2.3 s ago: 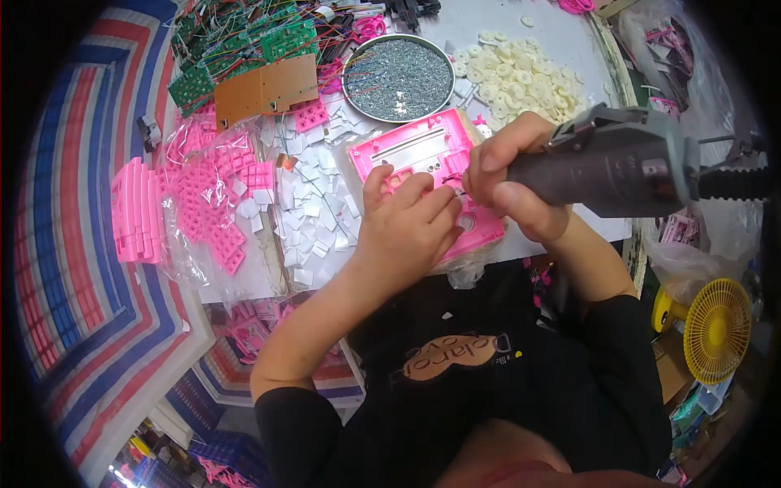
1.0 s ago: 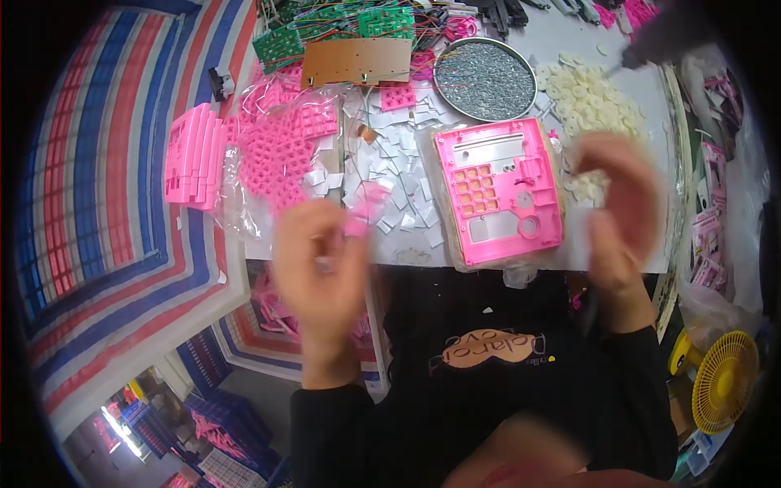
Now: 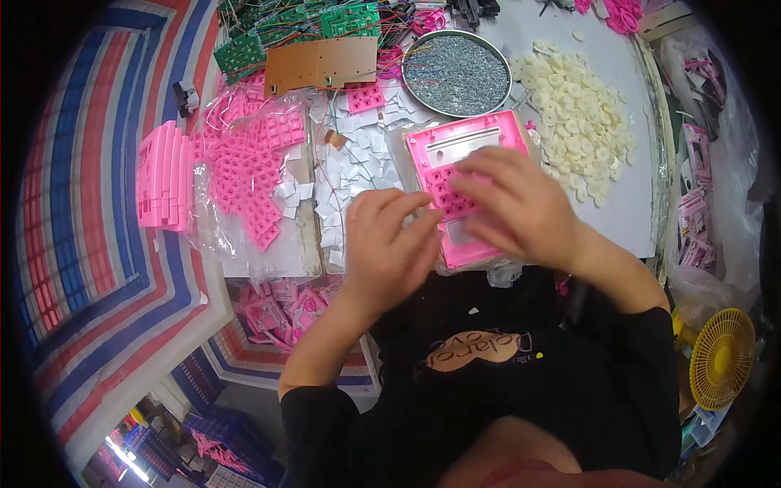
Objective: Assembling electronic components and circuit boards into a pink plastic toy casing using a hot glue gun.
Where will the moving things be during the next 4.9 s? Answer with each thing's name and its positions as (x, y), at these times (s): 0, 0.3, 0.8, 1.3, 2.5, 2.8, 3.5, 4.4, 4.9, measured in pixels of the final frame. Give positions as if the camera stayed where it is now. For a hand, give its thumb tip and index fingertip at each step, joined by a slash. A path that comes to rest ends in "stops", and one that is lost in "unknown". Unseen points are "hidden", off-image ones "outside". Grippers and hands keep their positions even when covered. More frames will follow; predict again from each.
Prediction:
brown circuit board with wires: (293, 67) (293, 67) (293, 67) (293, 67) (187, 26) (341, 90) (351, 184) (353, 188) (350, 215)
left hand: (430, 232)/(436, 215) (305, 156)/(297, 138) (189, 83)/(167, 100) (134, 140)/(117, 152) (187, 40)/(213, 18) (283, 127)/(303, 92) (327, 198)/(352, 158) (319, 201)/(357, 166) (344, 230)/(339, 184)
right hand: (469, 224)/(454, 175) (468, 276)/(448, 198) (466, 276)/(445, 198) (485, 273)/(469, 201) (480, 270)/(470, 233) (432, 157)/(436, 121) (478, 206)/(455, 185) (461, 217)/(456, 204) (412, 171)/(369, 170)

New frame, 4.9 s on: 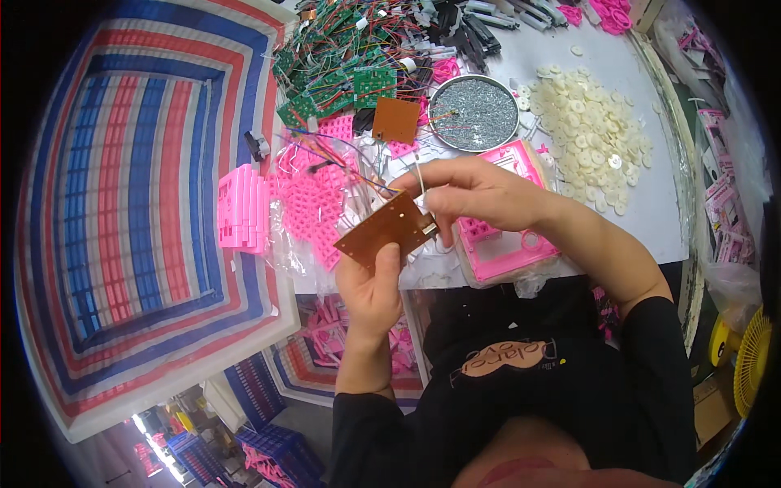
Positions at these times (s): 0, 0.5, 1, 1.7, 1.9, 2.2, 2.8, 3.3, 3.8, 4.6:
dark grey electric screwdriver: (575, 48) (575, 48) (575, 48) (575, 48) (575, 48) (575, 48) (575, 48) hidden hidden (590, 155)
brown circuit board with wires: (386, 232) (393, 233) (502, 276) (489, 214) (484, 213) (480, 212) (479, 211) (479, 212) (481, 200) (468, 206)
left hand: (385, 245)/(381, 212) (394, 248)/(395, 219) (493, 289)/(499, 271) (490, 331)/(475, 268) (481, 288)/(468, 243) (492, 269)/(480, 231) (491, 109)/(485, 105) (477, 77)/(465, 80) (484, 210)/(480, 215) (496, 241)/(490, 240)
right hand: (423, 197)/(400, 201) (469, 206)/(466, 221) (593, 272)/(590, 208) (481, 202)/(473, 185) (483, 202)/(466, 178) (498, 232)/(475, 196) (499, 248)/(483, 214) (496, 248)/(483, 216) (504, 247)/(488, 222) (498, 214)/(471, 129)

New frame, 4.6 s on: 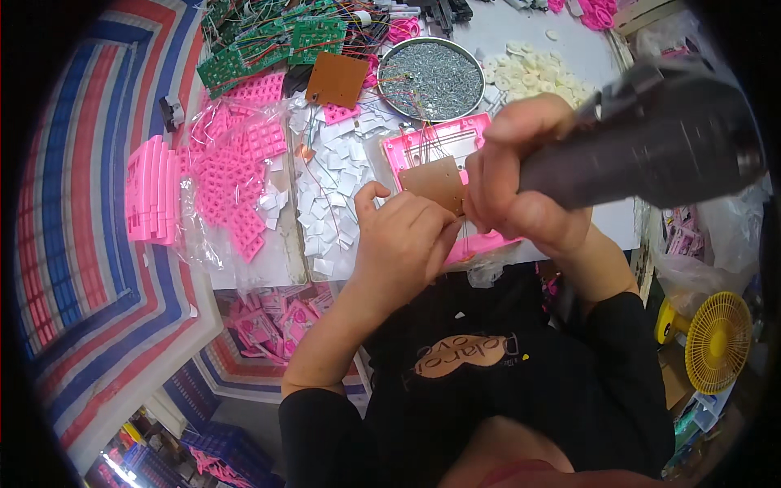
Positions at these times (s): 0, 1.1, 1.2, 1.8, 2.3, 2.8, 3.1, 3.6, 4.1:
dark grey electric screwdriver: (622, 152) (554, 124) (549, 137) (553, 111) (544, 110) (608, 118) (616, 123) (622, 133) (584, 118)
left hand: (452, 225)/(447, 225) (444, 224)/(435, 223) (444, 225)/(434, 223) (439, 223)/(437, 219) (441, 222)/(436, 218) (457, 205)/(447, 202) (456, 204)/(449, 206) (460, 206)/(447, 212) (442, 210)/(441, 207)
right hand: (510, 208)/(473, 89) (429, 169)/(435, 136) (427, 172)/(435, 141) (434, 155)/(429, 113) (439, 157)/(434, 122) (496, 159)/(471, 91) (502, 164)/(477, 93) (513, 171)/(487, 96) (462, 157)/(454, 112)

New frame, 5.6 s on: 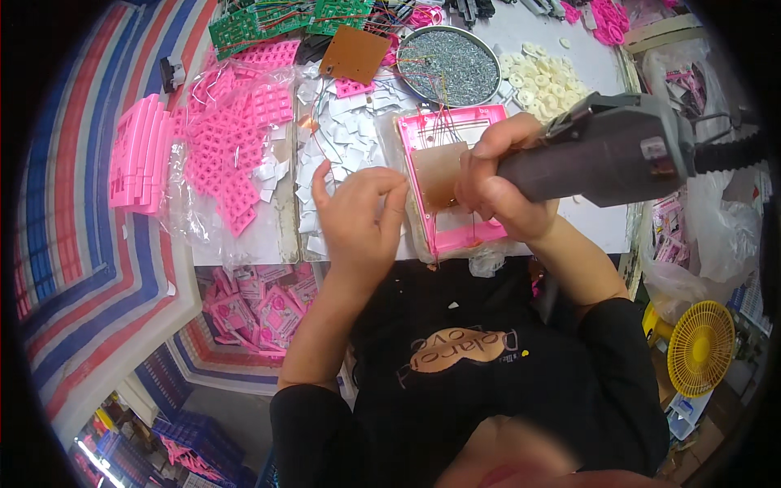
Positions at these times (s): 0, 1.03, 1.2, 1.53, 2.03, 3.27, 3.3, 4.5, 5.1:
dark grey electric screwdriver: (586, 159) (597, 139) (544, 92) (521, 102) (563, 57) hidden hidden hidden hidden
left hand: (414, 192)/(403, 197) (443, 217)/(420, 198) (433, 242)/(406, 233) (440, 254)/(424, 249) (463, 258)/(460, 240) (430, 209)/(443, 195) (429, 209)/(442, 196) (433, 214)/(433, 199) (441, 206)/(438, 200)
right hand: (482, 191)/(485, 143) (455, 179)/(451, 127) (422, 145)/(420, 106) (398, 150)/(411, 133) (482, 140)/(482, 74) (460, 217)/(451, 206) (460, 216)/(453, 206) (464, 215)/(460, 202) (463, 220)/(462, 206)

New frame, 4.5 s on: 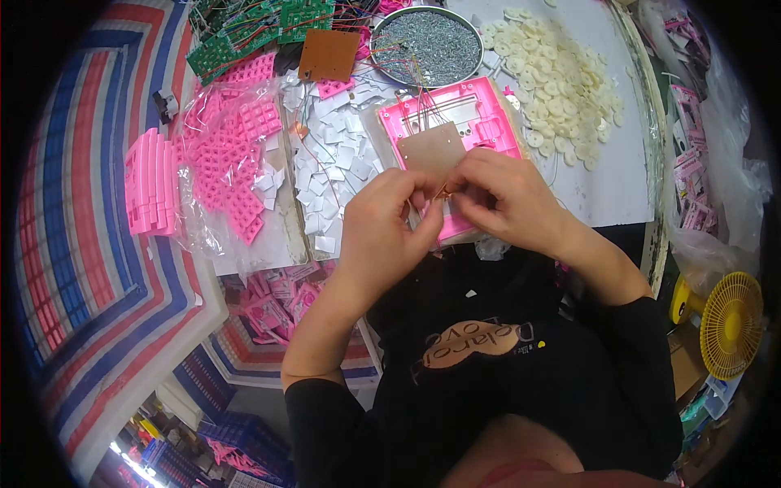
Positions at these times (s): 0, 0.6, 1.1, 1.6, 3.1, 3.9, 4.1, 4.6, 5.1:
small white backing paper square: hidden (441, 178) (429, 175) (431, 169) (440, 182) (439, 189) (435, 188) (441, 193) (444, 197)
left hand: (431, 200)/(429, 186) (437, 192)/(434, 186) (426, 190)/(424, 188) (423, 187)/(417, 178) (436, 200)/(432, 190) (433, 201)/(428, 190) (429, 205)/(424, 193) (434, 208)/(432, 197) (435, 212)/(434, 201)
right hand: (464, 197)/(456, 185) (463, 203)/(459, 189) (466, 208)/(458, 194) (465, 194)/(458, 180) (460, 198)/(464, 192) (455, 194)/(462, 188) (459, 201)/(465, 191) (470, 213)/(468, 203) (471, 217)/(466, 205)

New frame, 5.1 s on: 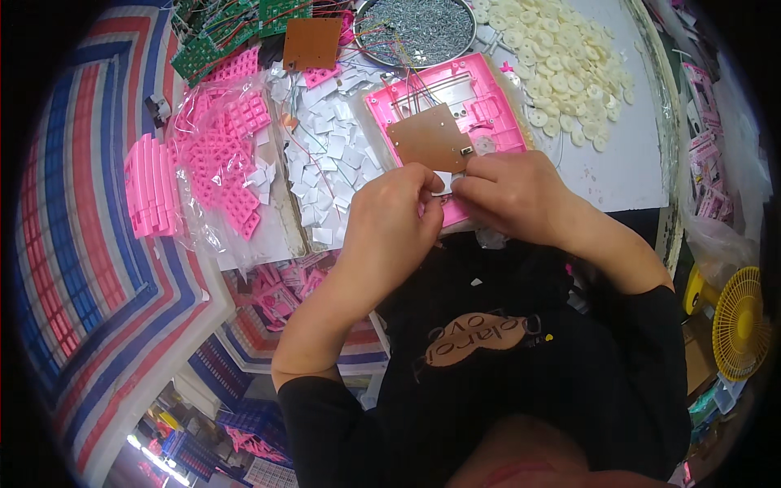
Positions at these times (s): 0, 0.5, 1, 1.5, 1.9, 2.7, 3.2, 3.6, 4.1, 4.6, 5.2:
small white backing paper square: (442, 183) (437, 180) (432, 176) (419, 161) (390, 212) hidden hidden hidden hidden hidden hidden
left hand: (432, 199)/(431, 187) (435, 202)/(432, 190) (432, 203)/(435, 189) (414, 191)/(419, 172) (395, 209)/(389, 188) (427, 192)/(424, 186) (432, 188)/(424, 183) (402, 181)/(410, 169) (422, 217)/(436, 199) (432, 220)/(425, 207) (418, 236)/(410, 242)
right hand: (471, 203)/(466, 191) (473, 220)/(464, 206) (465, 220)/(456, 202) (468, 220)/(451, 202) (464, 218)/(449, 194) (465, 218)/(449, 193) (467, 220)/(455, 194) (459, 199)/(436, 182) (457, 192)/(453, 179) (449, 188)/(452, 174) (476, 210)/(450, 189)

